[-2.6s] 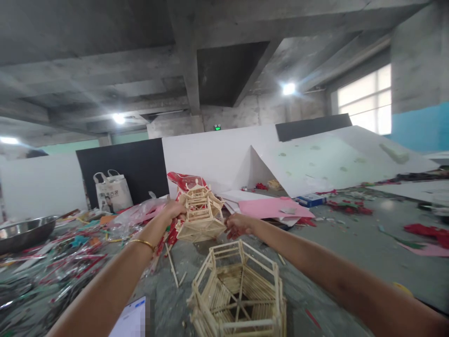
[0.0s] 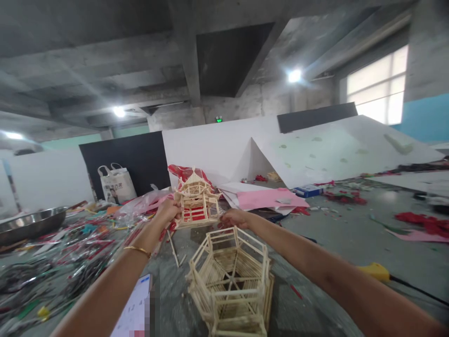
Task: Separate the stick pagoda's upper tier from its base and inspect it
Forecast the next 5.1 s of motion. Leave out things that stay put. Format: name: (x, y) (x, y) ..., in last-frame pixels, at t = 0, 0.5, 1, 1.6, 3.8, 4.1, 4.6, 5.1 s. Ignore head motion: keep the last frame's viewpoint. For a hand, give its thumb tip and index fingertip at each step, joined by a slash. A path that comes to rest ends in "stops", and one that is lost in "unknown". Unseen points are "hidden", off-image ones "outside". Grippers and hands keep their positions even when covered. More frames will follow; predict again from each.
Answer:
right hand: (222, 222)/(222, 223) (221, 221)/(220, 222) (226, 221)/(227, 221) (241, 206)/(241, 209) (247, 220)/(243, 223) (247, 224)/(242, 226) (249, 236)/(246, 238) (247, 240)/(246, 244)

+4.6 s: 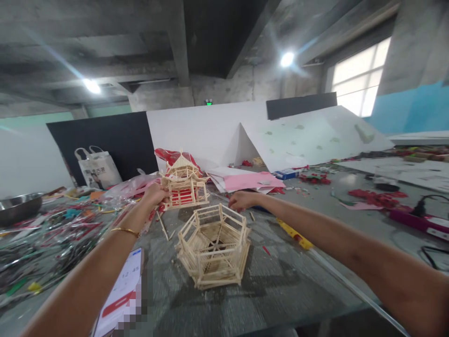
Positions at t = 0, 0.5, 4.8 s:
right hand: (233, 211)/(230, 214) (231, 215)/(231, 218) (208, 205)/(203, 205)

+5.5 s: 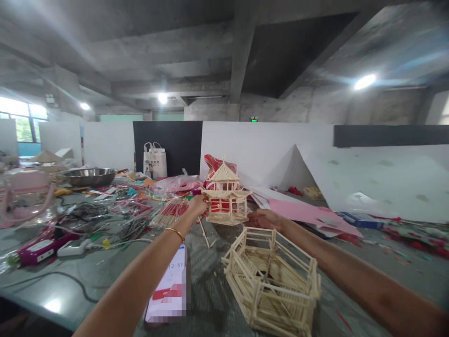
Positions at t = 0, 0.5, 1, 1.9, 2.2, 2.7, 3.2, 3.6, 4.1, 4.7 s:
left hand: (213, 203)/(211, 204) (210, 199)/(208, 199) (210, 198)/(209, 200) (221, 196)/(220, 197) (222, 196)/(220, 199) (218, 202)/(217, 200) (219, 201)/(218, 200) (218, 197)/(216, 199) stops

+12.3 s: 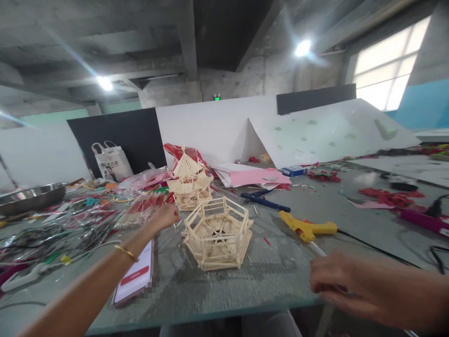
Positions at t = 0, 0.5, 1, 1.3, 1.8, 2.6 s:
short wooden stick: (179, 223) (175, 218) (170, 212) (167, 209) (166, 209) hidden
left hand: (180, 220)/(177, 222) (185, 213)/(184, 211) unknown

